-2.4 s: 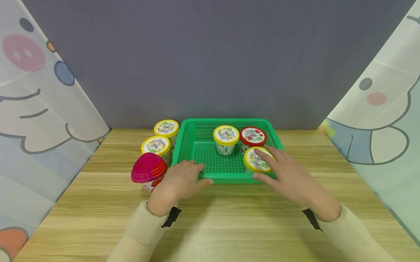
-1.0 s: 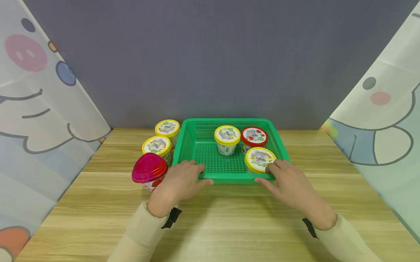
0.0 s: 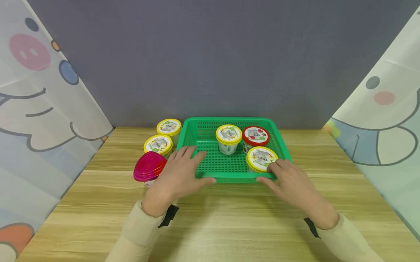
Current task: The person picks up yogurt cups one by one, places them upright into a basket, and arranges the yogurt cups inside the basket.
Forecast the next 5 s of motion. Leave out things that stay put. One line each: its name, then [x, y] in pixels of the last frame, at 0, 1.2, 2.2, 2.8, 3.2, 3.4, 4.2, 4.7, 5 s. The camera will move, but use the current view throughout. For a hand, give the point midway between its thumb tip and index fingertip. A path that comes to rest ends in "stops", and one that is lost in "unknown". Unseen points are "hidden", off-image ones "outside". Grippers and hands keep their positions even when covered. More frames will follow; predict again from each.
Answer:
yogurt cup with magenta triangular lid: [150, 170] hidden [156, 172] [157, 174] [157, 173] [156, 170] [154, 158] [156, 150] [164, 145]
left hand: [209, 168] [177, 160] [161, 168] [162, 170] [162, 168] [161, 165] [158, 151] [160, 142] [169, 139]

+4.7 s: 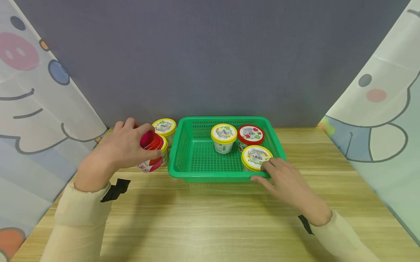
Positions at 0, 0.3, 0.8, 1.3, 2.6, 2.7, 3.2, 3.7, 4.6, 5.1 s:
yogurt cup with magenta triangular lid: [150, 151] [157, 146] [173, 142] [187, 142] [206, 155] [208, 155] [216, 156] [221, 156] [228, 157] [228, 157]
left hand: [154, 143] [163, 140] [179, 134] [194, 136] [218, 148] [219, 148] [229, 151] [235, 155] [242, 156] [241, 156]

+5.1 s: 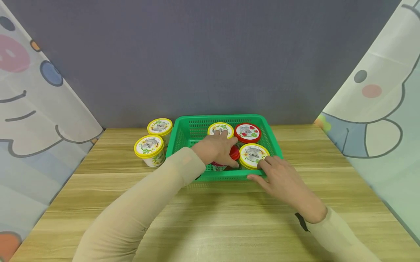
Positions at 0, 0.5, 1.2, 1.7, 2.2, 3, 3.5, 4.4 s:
left hand: [238, 155] [238, 153] [235, 145] unknown

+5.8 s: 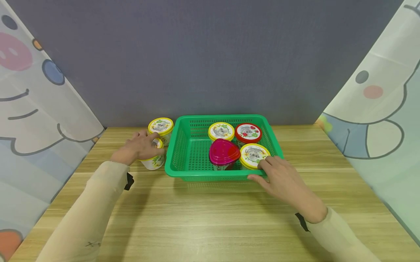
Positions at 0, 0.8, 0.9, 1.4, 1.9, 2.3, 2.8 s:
white yogurt cup with yellow lid: [152, 154] [151, 145] [151, 143] [154, 135] [160, 127] [166, 125] [177, 121]
left hand: [157, 143] [155, 132] [155, 131] [159, 122] [165, 115] [173, 111] [183, 108]

